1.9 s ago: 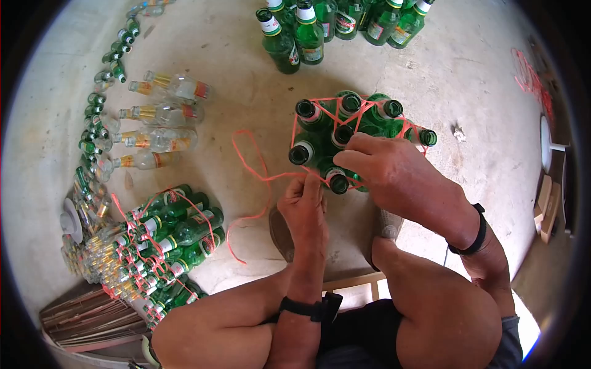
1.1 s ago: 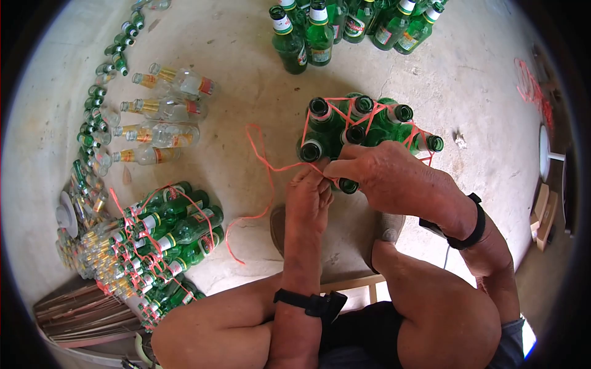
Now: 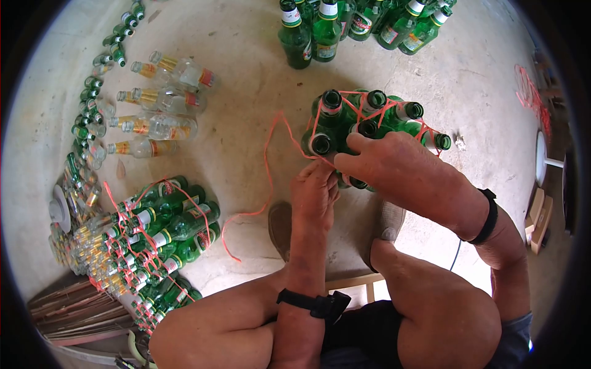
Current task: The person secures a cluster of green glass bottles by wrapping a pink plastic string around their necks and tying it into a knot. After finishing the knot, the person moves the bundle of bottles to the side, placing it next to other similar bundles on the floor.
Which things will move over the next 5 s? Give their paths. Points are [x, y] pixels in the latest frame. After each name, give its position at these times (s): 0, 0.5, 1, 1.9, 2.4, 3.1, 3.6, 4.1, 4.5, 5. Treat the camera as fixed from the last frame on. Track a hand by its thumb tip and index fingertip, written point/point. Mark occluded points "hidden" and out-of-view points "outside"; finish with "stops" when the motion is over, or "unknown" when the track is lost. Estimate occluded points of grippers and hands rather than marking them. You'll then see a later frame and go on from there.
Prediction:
pink plastic string: [323, 161] [327, 162] [330, 164] [335, 165] [338, 166] [344, 168] [343, 168] [337, 164] [338, 168] [336, 174]
left hand: [329, 157]/[329, 169] [328, 159]/[324, 174] [329, 163]/[327, 175] [330, 164]/[328, 177] [331, 163]/[332, 174] [329, 164]/[333, 179] [317, 164]/[334, 172] [290, 173]/[314, 175] [279, 171]/[303, 188] [281, 168]/[298, 199]
right hand: [367, 170]/[355, 164] [372, 172]/[365, 168] [364, 164]/[360, 161] [361, 162]/[353, 161] [379, 159]/[378, 158] [381, 117]/[385, 115] [384, 112]/[381, 107] [386, 119]/[384, 115] [390, 121]/[382, 113] [380, 185]/[385, 178]

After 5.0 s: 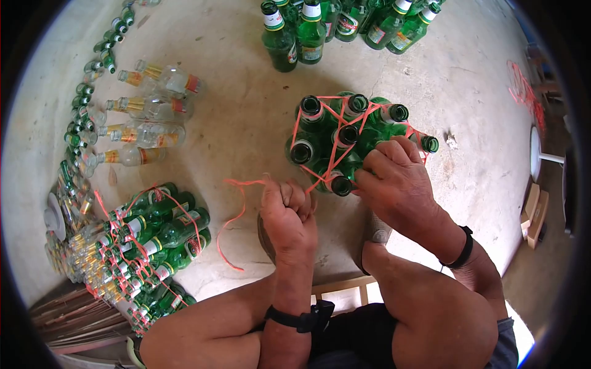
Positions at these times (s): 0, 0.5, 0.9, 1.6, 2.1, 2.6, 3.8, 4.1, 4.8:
cluster of green glass bottles: [356, 145] [357, 148] [358, 148] [370, 148] [370, 152] [368, 147] [364, 139] stops
pink plastic string: [319, 180] [315, 183] [317, 188] [346, 207] [357, 202] [362, 183] [334, 157] [329, 160] [321, 166]
left hand: [263, 175]/[281, 206] [254, 181]/[269, 210] [258, 188]/[275, 218] [311, 221]/[323, 247] [318, 194]/[331, 229] [316, 127]/[322, 174] [294, 114]/[312, 153] [274, 118]/[291, 152] [257, 154]/[278, 174]
right hand: [365, 189]/[370, 183] [371, 189]/[376, 187] [381, 188]/[386, 184] [403, 183]/[411, 175] [400, 191]/[405, 187] [398, 193]/[402, 183] [349, 175]/[354, 173] [350, 169]/[351, 169] [353, 177]/[347, 171]

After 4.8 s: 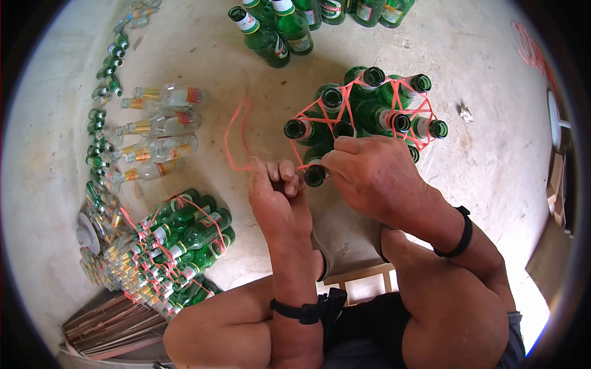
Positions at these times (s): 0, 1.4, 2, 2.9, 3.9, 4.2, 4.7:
pink plastic string: [309, 164] [296, 155] stops
left hand: [249, 160]/[270, 176] [290, 145]/[302, 149] stops
right hand: [343, 171]/[336, 166] [322, 173]/[320, 169] [312, 178]/[310, 176] [318, 167]/[316, 163] [313, 173]/[313, 169] [314, 174]/[314, 173] [322, 173]/[317, 176]

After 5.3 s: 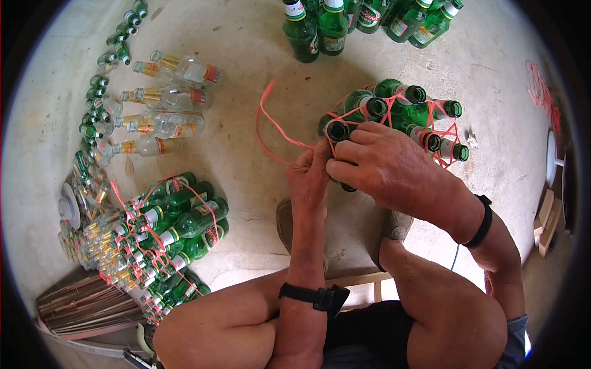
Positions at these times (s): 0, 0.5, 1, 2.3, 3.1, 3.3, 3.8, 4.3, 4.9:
pink plastic string: [331, 148] [331, 148] [338, 155] [348, 155] [349, 154] [351, 154] [351, 150] [346, 149] [344, 153]
left hand: [321, 138]/[333, 149] [326, 143]/[338, 149] [332, 140]/[342, 147] [338, 144]/[342, 142] [339, 143]/[346, 147] [338, 143]/[346, 145] [336, 143]/[343, 145] [311, 140]/[324, 141] [281, 138]/[303, 150]
right hand: [354, 176]/[349, 171] [366, 169]/[353, 167] [375, 158]/[369, 158] [403, 152]/[406, 146] [396, 127]/[403, 120] [398, 125]/[401, 120] [397, 121]/[399, 117] [405, 140]/[402, 132] [391, 203]/[396, 181]

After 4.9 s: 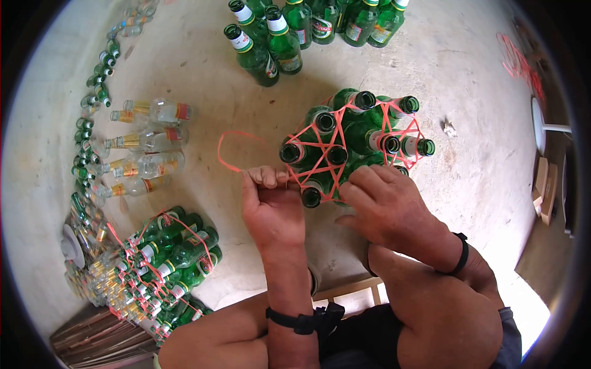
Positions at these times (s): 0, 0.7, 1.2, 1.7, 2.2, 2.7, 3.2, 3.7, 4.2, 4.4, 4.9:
cluster of green glass bottles: [353, 148] [351, 154] [345, 180] [337, 200] [336, 208] stops
pink plastic string: [300, 176] [301, 193] [302, 233] [296, 268] [299, 276] [299, 280] [316, 305] [327, 288] [302, 263] stops
left hand: [240, 173]/[260, 182] [244, 179]/[254, 202] [246, 219]/[258, 241] [251, 253]/[261, 275] [261, 258]/[268, 276] [269, 261]/[280, 278] [298, 279]/[298, 282] [311, 278]/[313, 274] [288, 258]/[287, 252] [291, 257]/[291, 252] [293, 256]/[293, 249]
right hand: [353, 217]/[351, 197] [368, 214]/[371, 210] [364, 249]/[368, 246] [361, 275]/[359, 271] [386, 252]/[381, 245] [390, 250]/[385, 245] [328, 324]/[303, 320] [329, 284]/[325, 277] [320, 266]/[321, 257] [325, 256]/[330, 249] [337, 254]/[333, 244]

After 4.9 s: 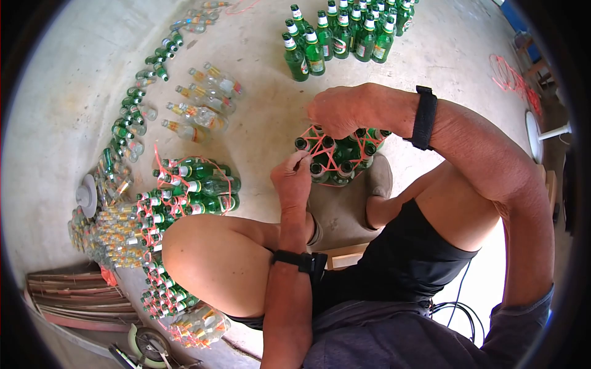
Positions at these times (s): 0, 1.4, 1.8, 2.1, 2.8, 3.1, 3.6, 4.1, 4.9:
right hand: [332, 126]/[331, 125] [314, 150]/[311, 148] [313, 147]/[309, 146] [317, 152]/[316, 151] [322, 155]/[322, 153] [322, 155]/[319, 151] [325, 153]/[317, 148] stops

